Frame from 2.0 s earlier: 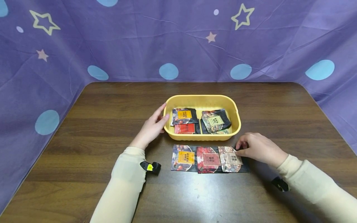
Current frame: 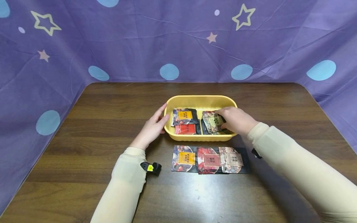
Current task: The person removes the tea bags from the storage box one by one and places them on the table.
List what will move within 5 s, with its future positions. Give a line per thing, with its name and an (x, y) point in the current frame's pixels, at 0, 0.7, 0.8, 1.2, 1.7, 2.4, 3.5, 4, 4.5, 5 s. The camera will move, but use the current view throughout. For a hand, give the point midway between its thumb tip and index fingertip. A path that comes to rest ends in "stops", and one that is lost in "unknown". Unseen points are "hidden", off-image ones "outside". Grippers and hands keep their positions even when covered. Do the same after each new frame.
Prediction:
pale yellow-label tea bag: (215, 121) (215, 122) (215, 122) (215, 121) (215, 118) (230, 112) (251, 131) (257, 141) (259, 153) (259, 158)
right hand: (214, 121) (214, 119) (213, 119) (213, 118) (215, 115) (236, 109) (255, 126) (260, 135) (259, 145) (258, 150)

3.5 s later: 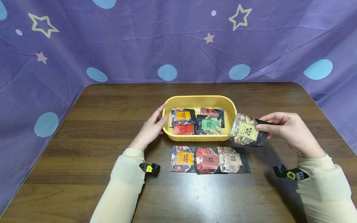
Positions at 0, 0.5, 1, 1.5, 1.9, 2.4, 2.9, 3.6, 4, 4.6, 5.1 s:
pale yellow-label tea bag: (249, 131) (255, 141) (257, 152) (257, 157) (256, 158) (255, 158) (254, 158) (254, 158) (254, 157) (250, 159) (250, 159)
right hand: (253, 125) (258, 135) (257, 144) (256, 149) (254, 151) (253, 152) (252, 153) (251, 151) (251, 151) (250, 138) (248, 132)

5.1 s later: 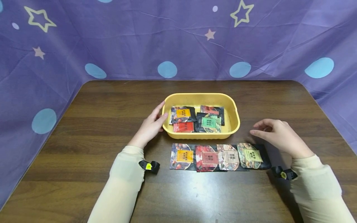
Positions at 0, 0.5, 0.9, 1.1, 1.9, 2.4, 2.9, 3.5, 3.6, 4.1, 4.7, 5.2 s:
green-label tea bag: (209, 123) (209, 123) (209, 123) (209, 123) (209, 123) (208, 123) (208, 123) (209, 123) (208, 123) (209, 122) (209, 117) (210, 113)
right hand: (248, 130) (240, 122) (230, 118) (227, 116) (211, 119) (208, 123) (208, 123) (207, 120) (207, 120) (206, 118) (209, 113) (210, 109)

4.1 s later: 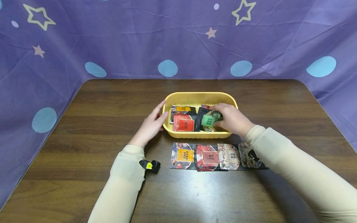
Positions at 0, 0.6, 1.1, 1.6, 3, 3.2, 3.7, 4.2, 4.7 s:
green-label tea bag: (209, 121) (210, 116) (210, 112) (210, 112) (212, 108) (218, 102) (237, 103) (253, 108) (257, 117)
right hand: (207, 117) (209, 112) (210, 109) (210, 108) (214, 102) (221, 98) (243, 97) (261, 101) (265, 110)

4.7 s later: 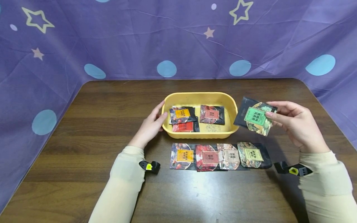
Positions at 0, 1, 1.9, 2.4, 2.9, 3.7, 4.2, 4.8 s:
green-label tea bag: (255, 116) (269, 140) (272, 150) (272, 153) (270, 155) (268, 156) (268, 156) (261, 160)
right hand: (264, 109) (275, 127) (277, 139) (276, 142) (272, 146) (267, 147) (266, 146) (265, 133)

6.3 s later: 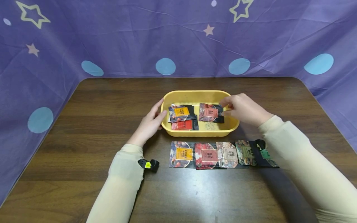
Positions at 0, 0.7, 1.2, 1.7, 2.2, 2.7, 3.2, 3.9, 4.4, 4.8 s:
salmon red-label tea bag: (211, 113) (210, 113) (209, 113) (209, 112) (209, 113) (211, 109) (216, 104) (230, 105) (249, 108) (262, 113)
right hand: (217, 110) (210, 115) (209, 115) (207, 112) (206, 111) (206, 103) (216, 98) (231, 99) (253, 100) (266, 105)

